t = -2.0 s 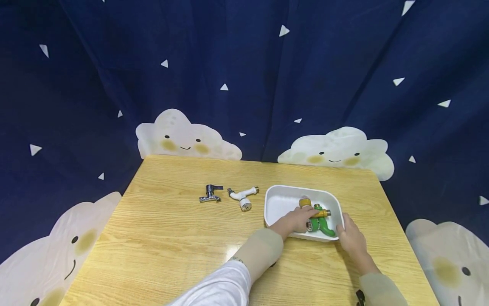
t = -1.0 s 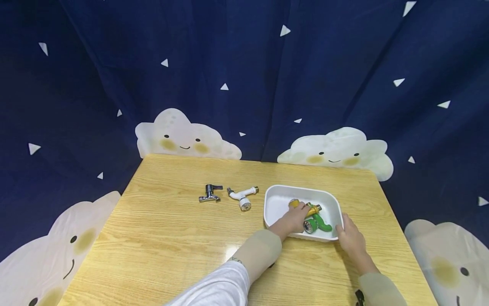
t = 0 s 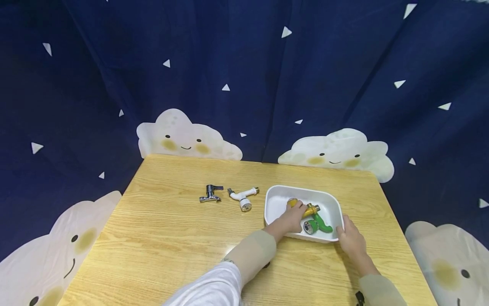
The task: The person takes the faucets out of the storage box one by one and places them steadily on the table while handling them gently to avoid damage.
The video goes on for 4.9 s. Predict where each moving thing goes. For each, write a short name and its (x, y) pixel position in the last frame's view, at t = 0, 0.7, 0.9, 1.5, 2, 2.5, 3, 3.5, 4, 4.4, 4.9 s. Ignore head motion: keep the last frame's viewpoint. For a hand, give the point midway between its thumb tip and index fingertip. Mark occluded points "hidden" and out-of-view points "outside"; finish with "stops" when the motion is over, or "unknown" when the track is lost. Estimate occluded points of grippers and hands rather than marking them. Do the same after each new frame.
yellow faucet: (301, 211) (297, 202) (294, 199) (283, 197) (269, 198) (256, 204) (248, 214) (241, 219) stops
left hand: (305, 218) (300, 209) (298, 207) (285, 204) (273, 206) (258, 212) (249, 223) (243, 226) stops

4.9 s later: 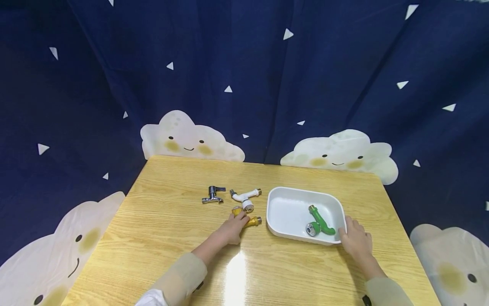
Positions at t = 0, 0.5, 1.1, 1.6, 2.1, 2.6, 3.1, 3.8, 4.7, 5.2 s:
left hand: (245, 228) (245, 228) (257, 210) (279, 203) (305, 209) (322, 221) (324, 226) (326, 231) (325, 229) (319, 229)

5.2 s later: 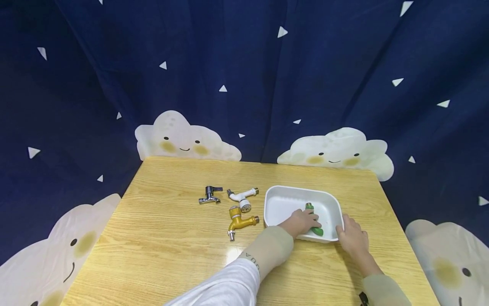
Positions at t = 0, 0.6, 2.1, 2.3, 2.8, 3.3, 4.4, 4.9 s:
green faucet: (311, 220) (306, 216) (303, 218) (303, 216) (300, 212) (296, 210) (265, 208) (250, 210)
left hand: (316, 227) (311, 222) (309, 222) (309, 220) (307, 217) (303, 214) (273, 212) (258, 211)

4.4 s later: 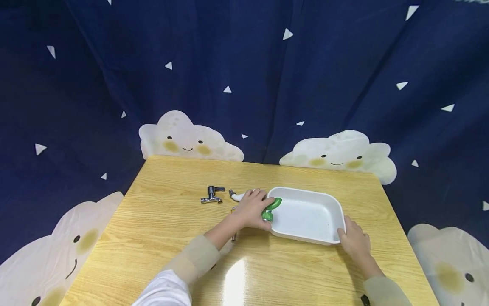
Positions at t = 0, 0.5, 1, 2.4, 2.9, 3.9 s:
green faucet: (267, 209) (252, 211) (236, 212) (214, 219) stops
left hand: (275, 213) (259, 212) (244, 213) (222, 220) stops

